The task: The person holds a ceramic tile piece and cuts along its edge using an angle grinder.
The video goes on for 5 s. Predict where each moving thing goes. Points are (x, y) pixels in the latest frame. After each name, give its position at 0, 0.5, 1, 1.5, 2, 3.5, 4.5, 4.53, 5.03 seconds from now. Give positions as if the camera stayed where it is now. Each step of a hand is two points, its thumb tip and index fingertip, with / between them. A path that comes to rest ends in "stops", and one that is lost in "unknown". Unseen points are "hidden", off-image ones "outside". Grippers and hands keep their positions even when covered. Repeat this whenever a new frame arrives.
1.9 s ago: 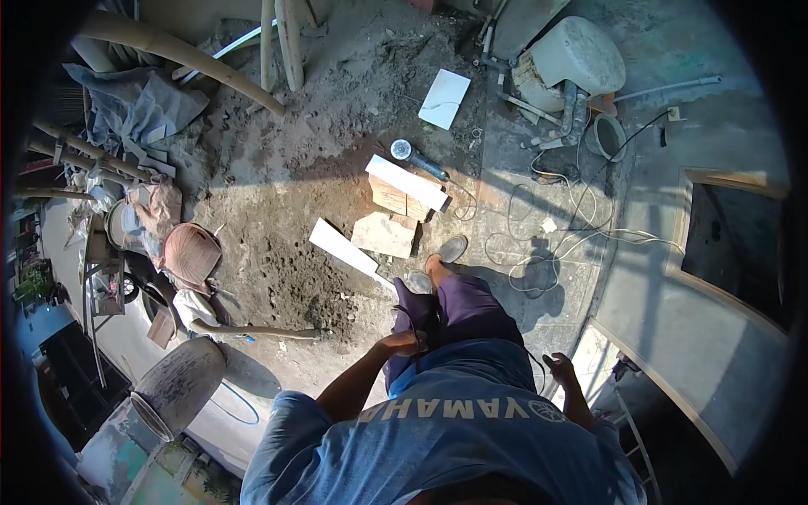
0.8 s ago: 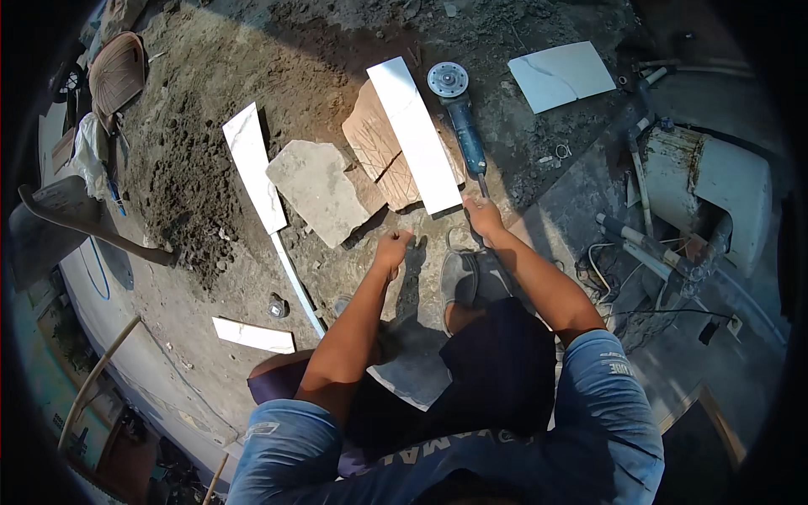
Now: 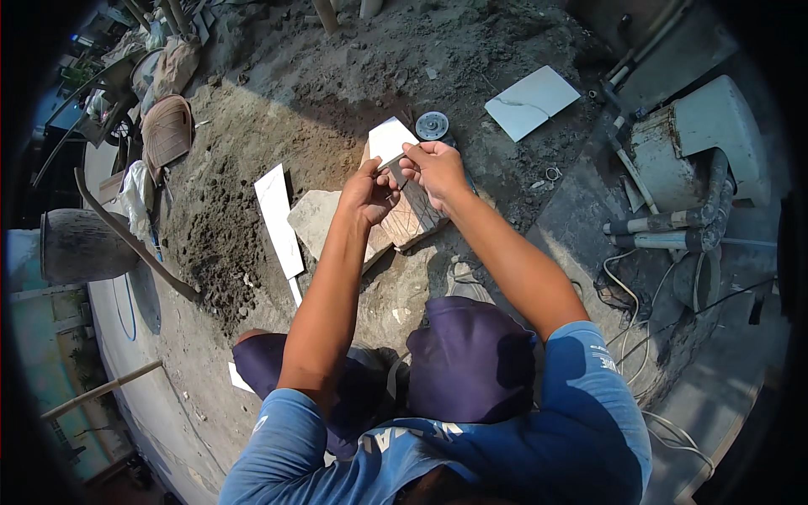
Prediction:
white ceramic tile strip: (393, 143) (394, 140) (398, 139) (410, 170) (410, 172) (396, 158) stops
blue angle grinder: (436, 134) (436, 134) (436, 134) (436, 134) (436, 134) (448, 147) (416, 170) (415, 171) (422, 168)
left hand: (376, 157)/(383, 170) (375, 156)/(381, 170) (380, 158)/(385, 172) (422, 223)/(426, 234) (443, 230)/(450, 240) (400, 218)/(403, 226) (446, 189)/(480, 187) (441, 190)/(477, 187) (420, 192)/(487, 198)
right hand: (405, 146)/(409, 150) (407, 155)/(407, 150) (412, 157)/(413, 152) (448, 216)/(448, 217) (466, 221)/(469, 219) (465, 188)/(478, 169) (463, 239)/(456, 215) (463, 240)/(456, 217) (464, 255)/(454, 216)

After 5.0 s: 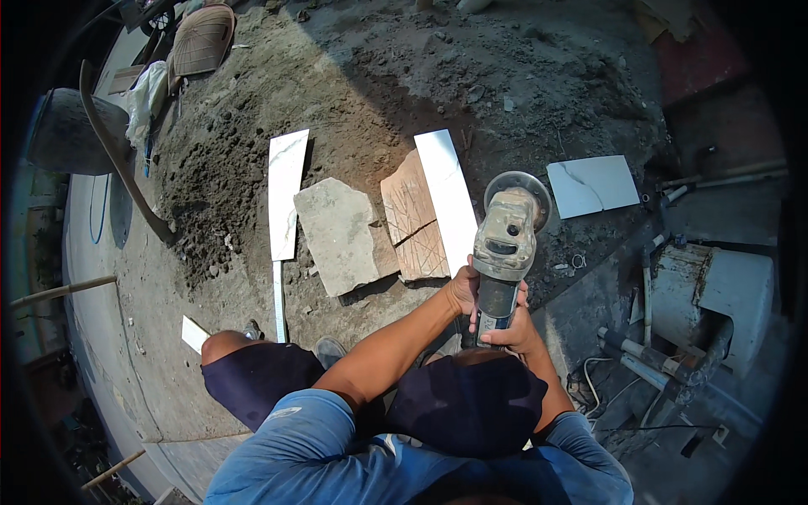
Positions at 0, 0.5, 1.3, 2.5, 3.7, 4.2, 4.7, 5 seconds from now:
white ceramic tile strip: (449, 199) (449, 199) (449, 199) (449, 199) (452, 223) stops
blue angle grinder: (501, 269) (491, 252) (435, 152) stops
left hand: (463, 254)/(523, 284) (464, 220)/(508, 241) (439, 168)/(426, 155) (440, 267)/(425, 237) (450, 280)/(446, 284) (447, 278)/(445, 283) (449, 281)/(438, 265) (448, 280)/(437, 263)
right hand: (481, 340)/(484, 290) (470, 306)/(485, 262) (435, 176)/(450, 170) (426, 181)/(447, 169) stops

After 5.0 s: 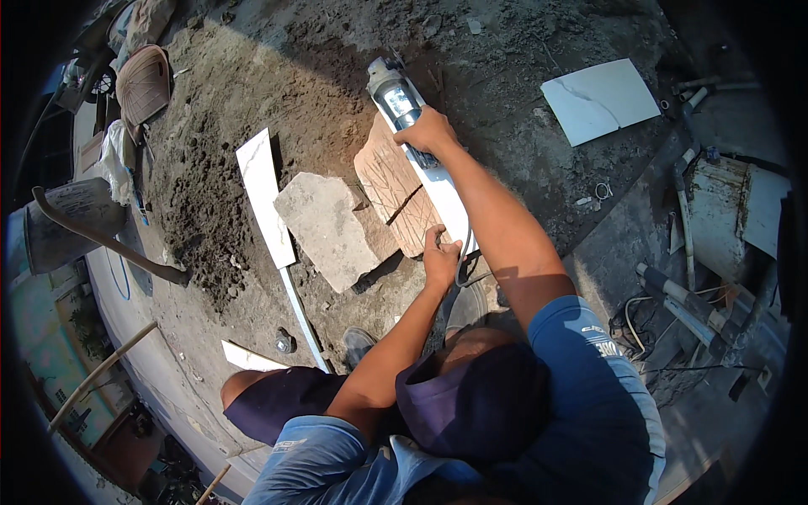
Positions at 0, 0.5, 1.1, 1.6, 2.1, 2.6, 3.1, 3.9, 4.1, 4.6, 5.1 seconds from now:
white ceramic tile strip: (434, 183) (434, 183) (435, 183) (435, 185) (439, 191) (442, 198) (444, 203) (435, 182) (434, 181) (429, 171) (424, 158)
blue angle grinder: (398, 105) (398, 105) (399, 106) (400, 109) (405, 115) (406, 119) (411, 126) (419, 138) (421, 141) (429, 153) (437, 167)

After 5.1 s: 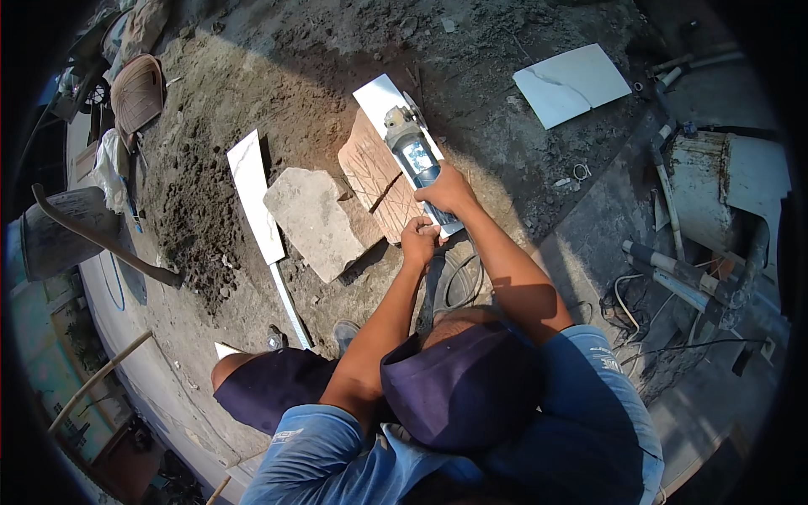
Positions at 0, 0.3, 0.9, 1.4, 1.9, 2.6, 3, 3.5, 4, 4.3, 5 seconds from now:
white ceramic tile strip: (399, 139) (394, 127) (398, 133) (404, 139) (414, 152) (419, 154) (417, 153) (355, 137) (347, 135) (351, 130) (130, 295)
blue angle grinder: (415, 155) (421, 165) (435, 189) (447, 208) (457, 225) (468, 245) (501, 261) (542, 225) (526, 224) (530, 225) (530, 181)
left hand: (439, 226)/(432, 221) (438, 225)/(432, 220) (435, 226)/(431, 220) (437, 225)/(432, 220) (435, 226)/(431, 221) (432, 227)/(428, 219) (441, 221)/(433, 219) (351, 160)/(369, 148) (343, 149)/(357, 143) (351, 145)/(365, 139) (157, 333)/(158, 305)
right hand: (421, 197)/(437, 171) (427, 205)/(442, 181) (436, 231)/(455, 202) (451, 250)/(466, 221) (459, 267)/(474, 235) (470, 285)/(487, 254) (493, 309)/(509, 279) (526, 278)/(540, 250) (515, 277)/(526, 250) (516, 277)/(528, 250) (502, 253)/(510, 224)

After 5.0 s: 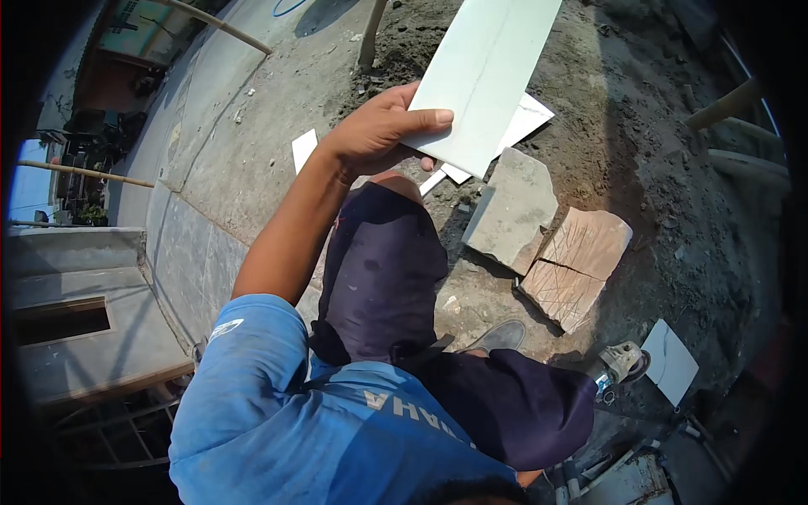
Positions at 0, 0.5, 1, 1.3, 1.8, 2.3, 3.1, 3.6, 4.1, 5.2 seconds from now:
white ceramic tile strip: (486, 69) (340, 159) (353, 156) (357, 157) (366, 155) stops
blue angle grinder: (614, 372) (625, 350) (622, 343) (626, 351) (614, 379) (605, 373) (618, 376) (623, 377) (647, 396) (612, 228)
white tile strip with gold veins: (304, 150) (304, 150) (304, 150) (304, 150) (317, 190) (290, 156) (588, 258) (584, 275) (583, 270) (565, 287)
left hand: (450, 113)/(460, 100) (349, 200)/(353, 194) (369, 191)/(370, 195) (370, 195)/(361, 209) (335, 208)/(297, 203) (291, 178)/(288, 181) (571, 250)/(568, 253) (561, 288)/(549, 274) (561, 282)/(553, 267) (608, 242)/(608, 236)
right hand: (558, 379)/(576, 372) (567, 346)/(583, 342) (580, 347)/(594, 348) (584, 361)/(596, 364) (579, 386)/(589, 390) (576, 377)/(585, 379) (586, 380)/(598, 381) (589, 379)/(603, 382) (603, 396)/(620, 401) (586, 245)/(600, 253)

